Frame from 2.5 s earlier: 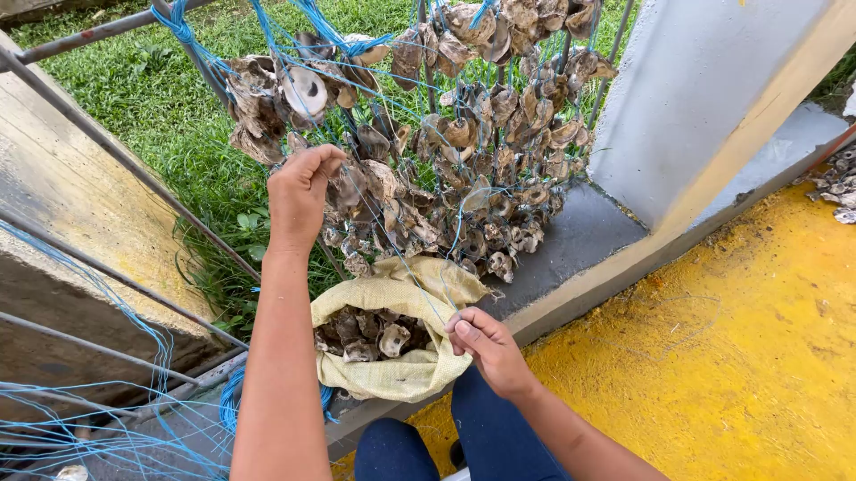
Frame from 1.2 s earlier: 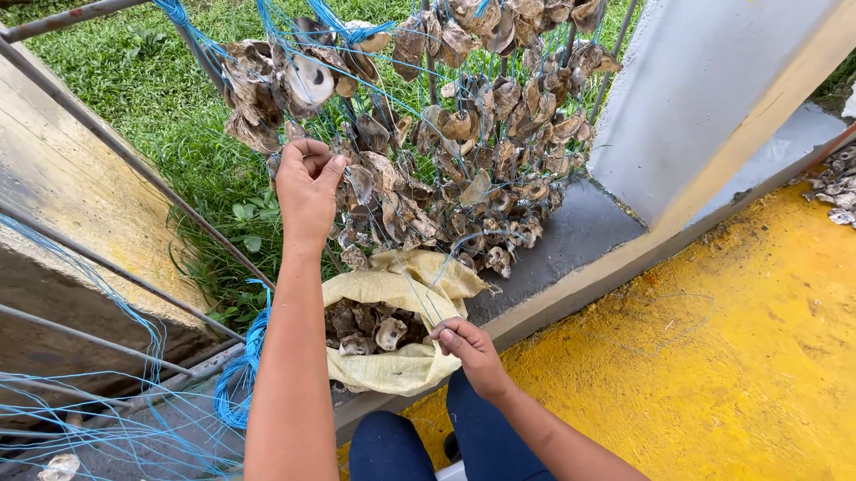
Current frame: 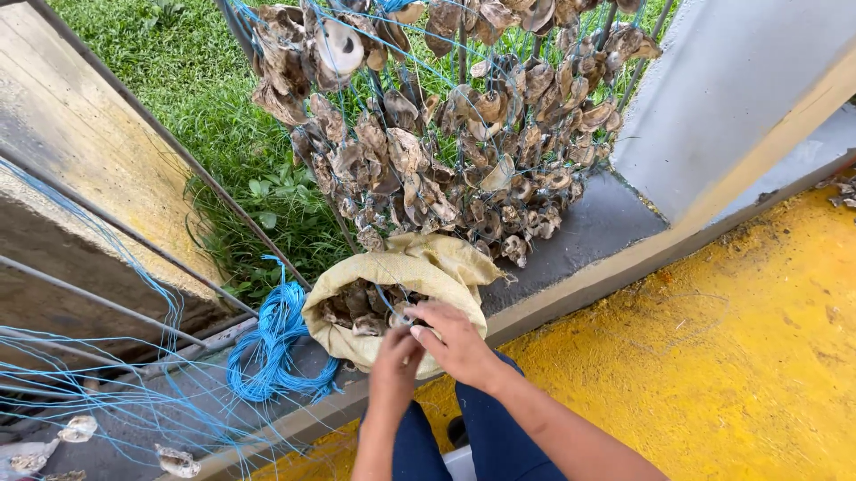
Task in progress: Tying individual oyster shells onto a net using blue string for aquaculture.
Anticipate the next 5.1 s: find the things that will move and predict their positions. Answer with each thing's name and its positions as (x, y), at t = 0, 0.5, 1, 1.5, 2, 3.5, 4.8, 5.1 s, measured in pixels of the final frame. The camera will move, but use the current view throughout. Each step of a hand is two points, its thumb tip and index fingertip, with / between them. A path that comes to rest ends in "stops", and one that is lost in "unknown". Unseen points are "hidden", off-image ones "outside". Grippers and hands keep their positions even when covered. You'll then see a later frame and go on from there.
blue string strand: (385, 299) (419, 327) (460, 360) (455, 352) (419, 313) (418, 302) (417, 309) (441, 333)
small oyster shell: hidden hidden hidden (365, 303) (398, 320) (404, 326) (432, 308) (432, 298)
left hand: (424, 348)/(422, 337) (413, 341)/(412, 333) (377, 306)/(370, 289) (356, 310)/(358, 305) (371, 326)/(395, 328) (376, 330)/(401, 334) (401, 357)/(410, 363) (450, 389)/(457, 399)
right hand: (418, 330)/(410, 312) (434, 337)/(425, 339) (440, 388)/(440, 388) (441, 397)/(438, 393) (432, 321)/(433, 314) (424, 321)/(422, 294) (438, 312)/(435, 301) (436, 290)/(430, 279)

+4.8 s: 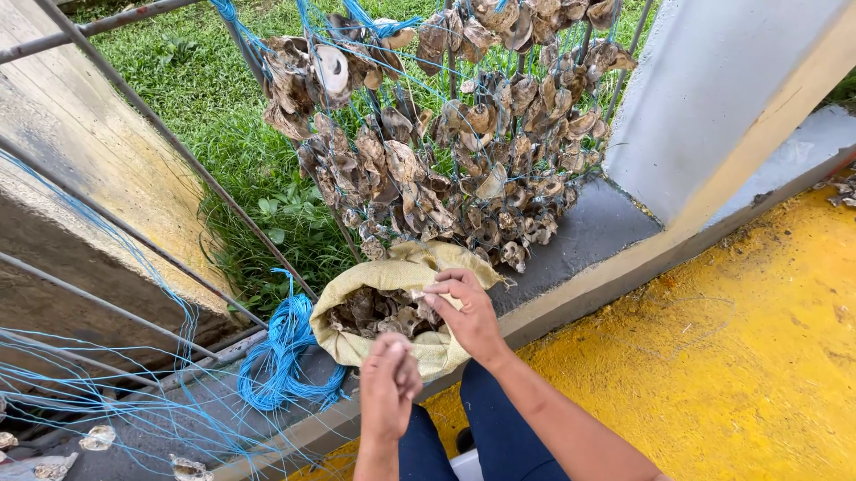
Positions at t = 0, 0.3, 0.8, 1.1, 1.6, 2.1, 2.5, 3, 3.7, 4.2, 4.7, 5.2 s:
blue string strand: (409, 301) (433, 322) (418, 329) (415, 329) (409, 322) (407, 321) (386, 278) (377, 260) (373, 225) (373, 208) (384, 211) (374, 207)
small oyster shell: (424, 299) (422, 289) (408, 273) (405, 260) (395, 255) (389, 253) (385, 252) (385, 257) (389, 252) (387, 248) (385, 244) (383, 239)
left hand: (395, 345)/(404, 350) (444, 377)/(451, 386) (449, 415)/(459, 429) (448, 415)/(459, 430) (448, 414)/(459, 428) (449, 413)/(460, 426) (411, 307)/(415, 293) (371, 277)/(377, 267) (360, 236)/(363, 232) (376, 211)/(377, 208) (378, 223)/(379, 213) (377, 212)/(382, 213)
right hand: (429, 302)/(426, 293) (425, 282)/(420, 272) (402, 267)/(399, 253) (397, 254)/(397, 237) (389, 247)/(388, 229) (380, 247)/(375, 229) (377, 247)/(376, 240) (377, 247)/(374, 231) (379, 235)/(382, 235) (384, 228)/(385, 222) (389, 219)/(397, 213) (384, 220)/(379, 198)

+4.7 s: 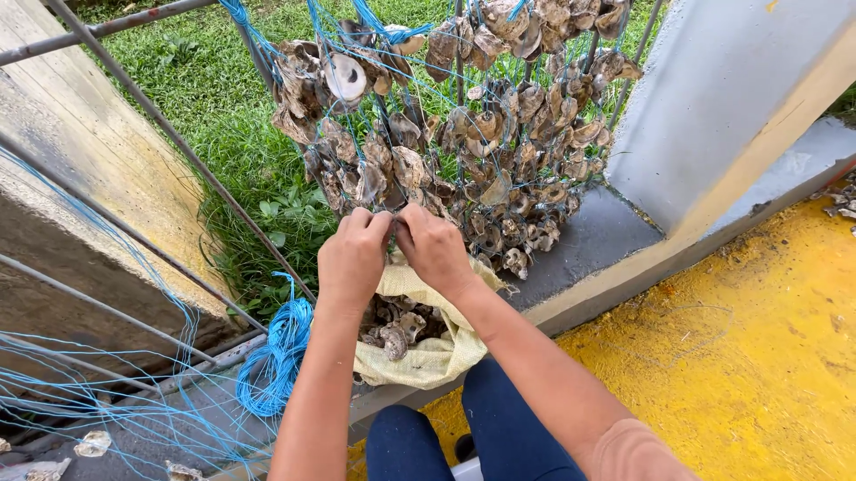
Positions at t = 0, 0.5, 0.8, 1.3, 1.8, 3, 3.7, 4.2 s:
blue string strand: (393, 218) (383, 214) (395, 231) (438, 235) (455, 285) (450, 312) stops
small oyster shell: (393, 252) (390, 247) (394, 249) (399, 250) (427, 270) (440, 276) (459, 280) (450, 279)
left hand: (387, 229)/(387, 220) (385, 219)/(389, 219) (390, 225)/(389, 216) (385, 224)/(382, 216) (397, 240)/(400, 229) (408, 253)/(411, 243) (417, 256)/(423, 246) (420, 260)/(418, 252)
right hand: (398, 226)/(405, 220) (394, 227)/(390, 205) (411, 245)/(402, 231) (552, 209)/(538, 208) (512, 293)/(498, 300) (484, 336)/(472, 343) (463, 353)/(453, 358) (458, 351)/(449, 355)

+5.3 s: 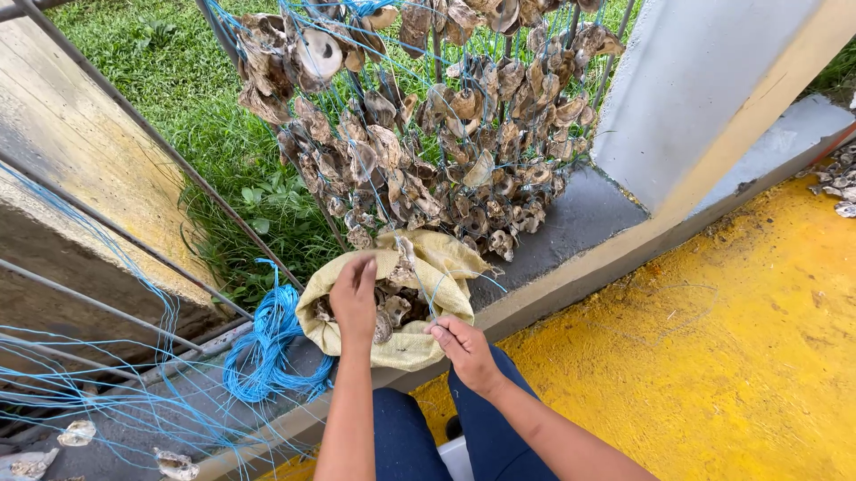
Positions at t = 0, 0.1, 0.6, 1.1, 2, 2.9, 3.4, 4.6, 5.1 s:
blue string strand: (425, 294) (425, 296) (420, 292) (425, 288) (412, 295) (403, 278) (397, 305) (393, 317) (390, 317)
oyster shell with white inside: (381, 326) (381, 326) (377, 334) (353, 313) (389, 328) (394, 373) (384, 356) (381, 350) (388, 352)
left hand: (373, 266)/(373, 258) (366, 296)/(366, 287) (392, 346)/(366, 326) (324, 323)/(337, 320) (393, 327)/(400, 326) (375, 348)/(388, 336) (364, 349)/(369, 328) (352, 345)/(372, 329) (367, 341)/(382, 332)
right hand: (435, 332)/(427, 334) (434, 332)/(426, 334) (428, 333)/(421, 333) (426, 331)/(423, 327) (412, 322)/(403, 309) (436, 301)/(423, 288) (413, 337)/(410, 327) (397, 345)/(403, 341) (397, 341)/(402, 340)

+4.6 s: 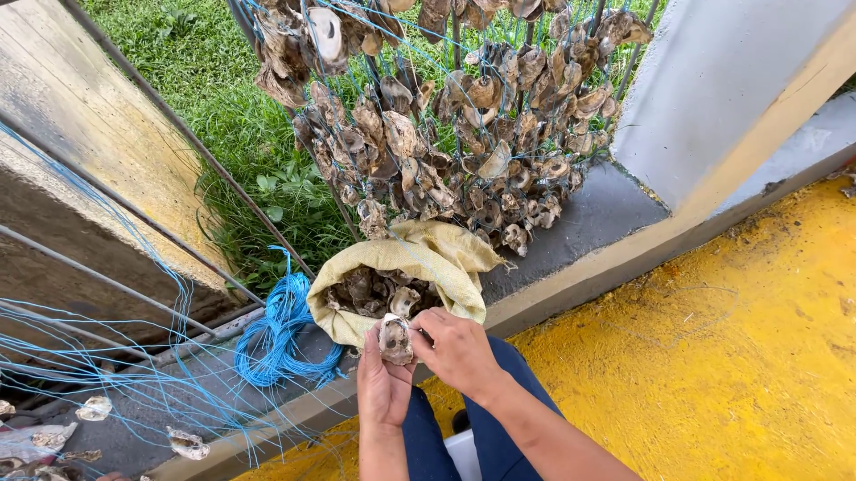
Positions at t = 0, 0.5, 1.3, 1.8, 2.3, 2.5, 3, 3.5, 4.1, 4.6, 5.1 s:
blue string strand: (408, 307) (406, 307) (400, 309) (399, 303) (403, 293) (402, 295) (399, 298) (400, 285) (397, 292) (387, 285) (386, 282)
oyster shell with white inside: (396, 339) (402, 342) (402, 336) (414, 330) (418, 323) (415, 326) (406, 316) (408, 316) (409, 317) (400, 310) (400, 304)
left hand: (366, 334)/(386, 319) (381, 331)/(396, 322) (390, 329)/(390, 320) (387, 337)/(386, 330) (425, 361)/(434, 354) (440, 376)/(453, 374) (438, 381)/(452, 382) (399, 349)/(401, 334) (398, 312)/(395, 304) (398, 299)/(399, 291) (393, 296)/(396, 295)
right hand: (411, 336)/(418, 332) (411, 331)/(416, 330) (407, 332)/(410, 319) (416, 321)/(413, 313) (420, 318)/(414, 310) (414, 323)/(410, 316) (409, 322)/(407, 307) (405, 317)/(404, 309) (404, 318)/(409, 315) (406, 305)/(409, 300) (407, 295)/(406, 278)

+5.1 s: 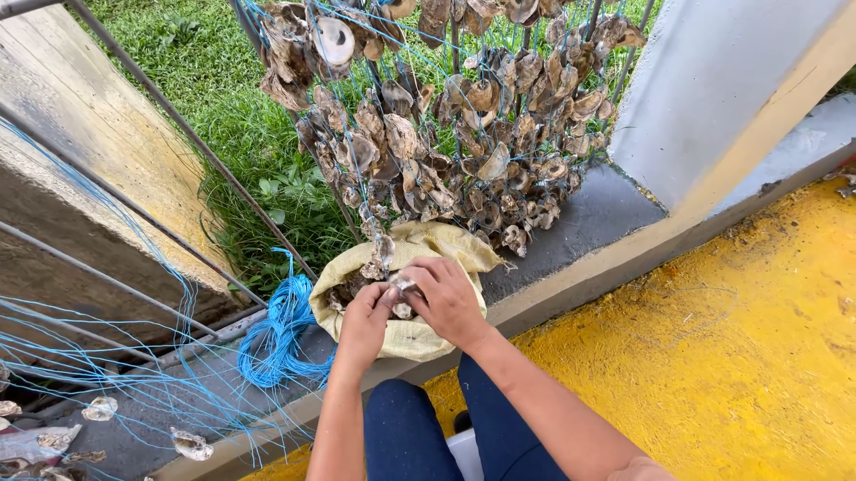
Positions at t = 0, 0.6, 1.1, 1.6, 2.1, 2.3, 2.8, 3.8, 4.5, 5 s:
blue string strand: (389, 281) (413, 289) (427, 300) (432, 309) (435, 319) (433, 319) (430, 325) (427, 309) (425, 278) (442, 285)
oyster shell with white inside: (403, 302) (406, 314) (404, 312) (422, 316) (431, 321) (430, 322) (428, 323) (432, 317) (433, 290) (451, 304)
left hand: (395, 295)/(399, 294) (396, 298)/(397, 290) (395, 313)/(401, 295) (418, 318)/(419, 305) (419, 319)/(422, 310) (421, 318)/(424, 312) (420, 317)/(417, 316) (409, 323)/(404, 313) (398, 320)/(397, 316) (387, 298)/(378, 281)
right hand: (409, 293)/(409, 276) (444, 274)/(432, 268) (451, 302)/(435, 299) (451, 315)/(436, 314) (449, 330)/(435, 331) (452, 329)/(438, 332) (447, 336)/(432, 337) (452, 334)/(437, 334) (431, 323)/(427, 309) (440, 336)/(442, 334)

